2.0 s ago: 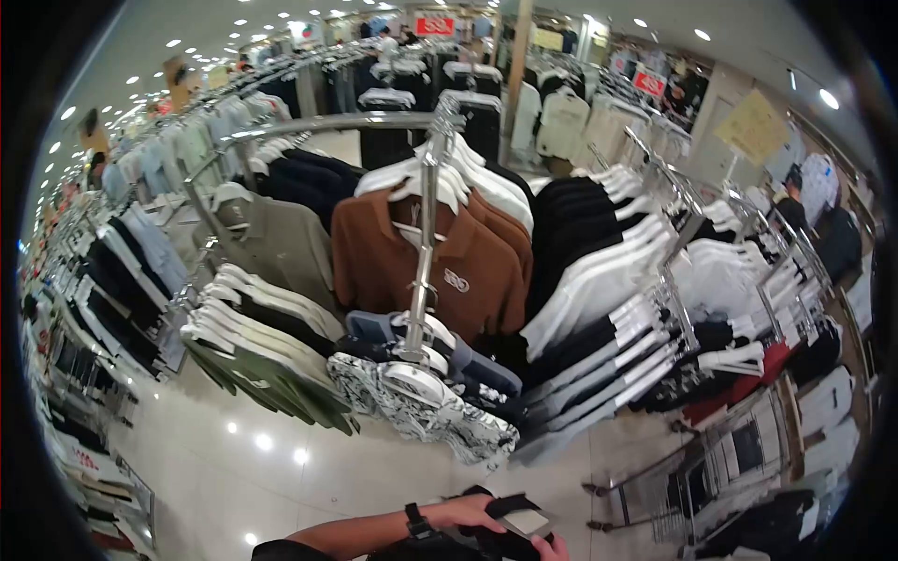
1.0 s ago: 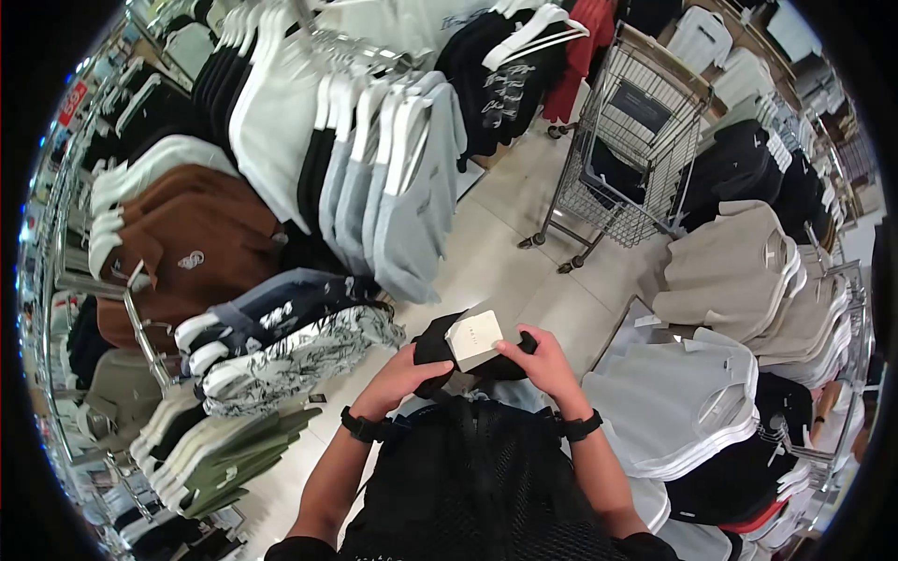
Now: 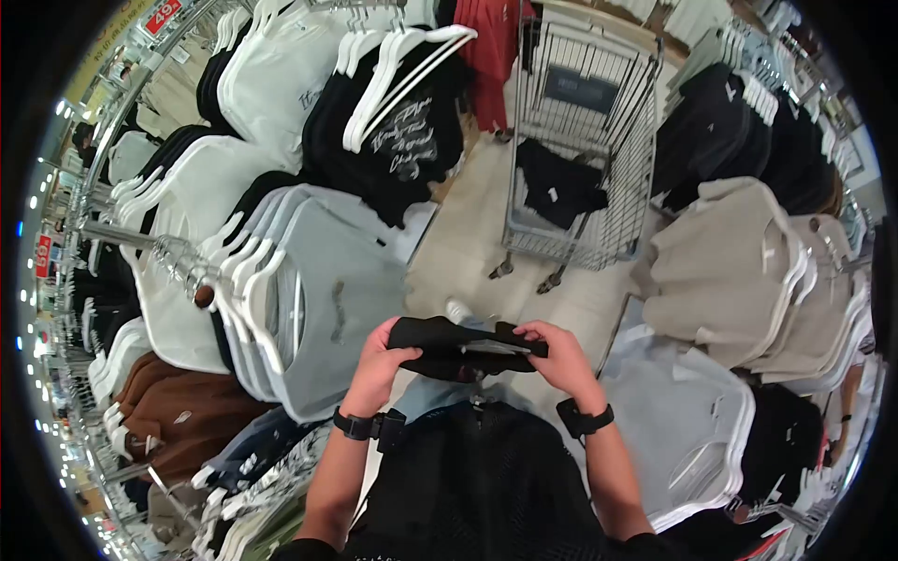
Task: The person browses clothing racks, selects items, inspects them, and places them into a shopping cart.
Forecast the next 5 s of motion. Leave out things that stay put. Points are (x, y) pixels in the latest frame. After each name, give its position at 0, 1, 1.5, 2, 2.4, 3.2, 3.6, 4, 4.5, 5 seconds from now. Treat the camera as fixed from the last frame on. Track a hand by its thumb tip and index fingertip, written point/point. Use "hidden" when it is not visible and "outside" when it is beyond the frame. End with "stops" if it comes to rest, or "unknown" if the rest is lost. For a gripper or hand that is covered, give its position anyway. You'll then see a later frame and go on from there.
black T-shirt with tag: (463, 348) (399, 231) (417, 326) (413, 316) (385, 258) (400, 200) (393, 210) (416, 192) (405, 219) (371, 349)
white clothes hanger: (401, 73) (401, 73) (401, 73) (401, 73) (401, 73) (401, 73) (395, 90) (409, 81) (454, 194) (418, 286)
left hand: (421, 349)/(423, 324) (362, 265)/(358, 264) (364, 341)/(355, 341) (355, 310)/(343, 308) (341, 300)/(329, 294) (367, 233)/(357, 236) (363, 236)/(356, 242) (387, 225)/(376, 224) (369, 257)/(356, 255) (345, 346)/(332, 341)
right hand: (529, 350)/(523, 329) (473, 214)/(471, 206) (493, 346)/(485, 341) (481, 293)/(482, 288) (447, 240)/(439, 226) (434, 53)/(435, 36) (414, 49)/(412, 29) (427, 42)/(428, 27) (488, 132)/(470, 138) (428, 265)/(420, 255)

